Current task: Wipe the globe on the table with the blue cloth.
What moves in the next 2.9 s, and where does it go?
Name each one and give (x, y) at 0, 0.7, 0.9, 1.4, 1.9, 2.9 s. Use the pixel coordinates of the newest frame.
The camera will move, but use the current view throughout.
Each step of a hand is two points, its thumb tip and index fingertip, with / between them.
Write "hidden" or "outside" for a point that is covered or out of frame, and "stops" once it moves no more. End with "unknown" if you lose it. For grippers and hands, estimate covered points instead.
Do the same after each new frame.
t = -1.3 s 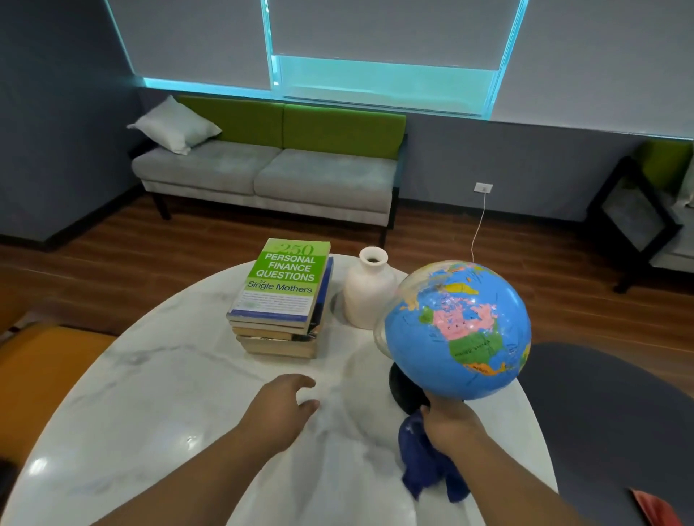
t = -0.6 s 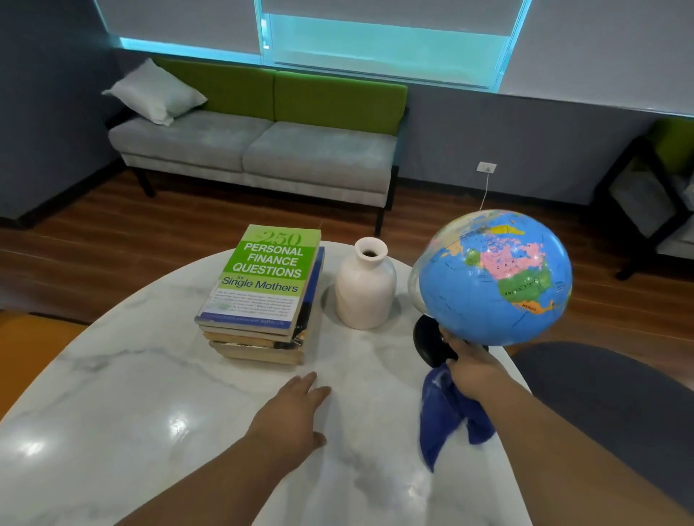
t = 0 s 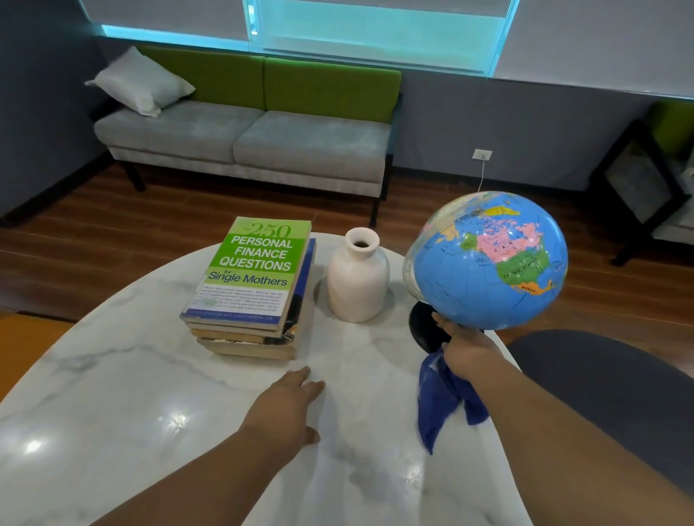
blue cloth: (445, 395) (446, 397) (437, 405) (401, 521) outside outside
left hand: (322, 428)/(324, 367) (322, 430)/(324, 369) (323, 431)/(322, 371) (408, 522)/(402, 477) outside/(390, 497) (380, 497)/(384, 483)
right hand: (448, 345)/(443, 328) (441, 341)/(435, 308) (439, 355)/(441, 337) (395, 487)/(392, 451) (539, 515)/(532, 489) outside

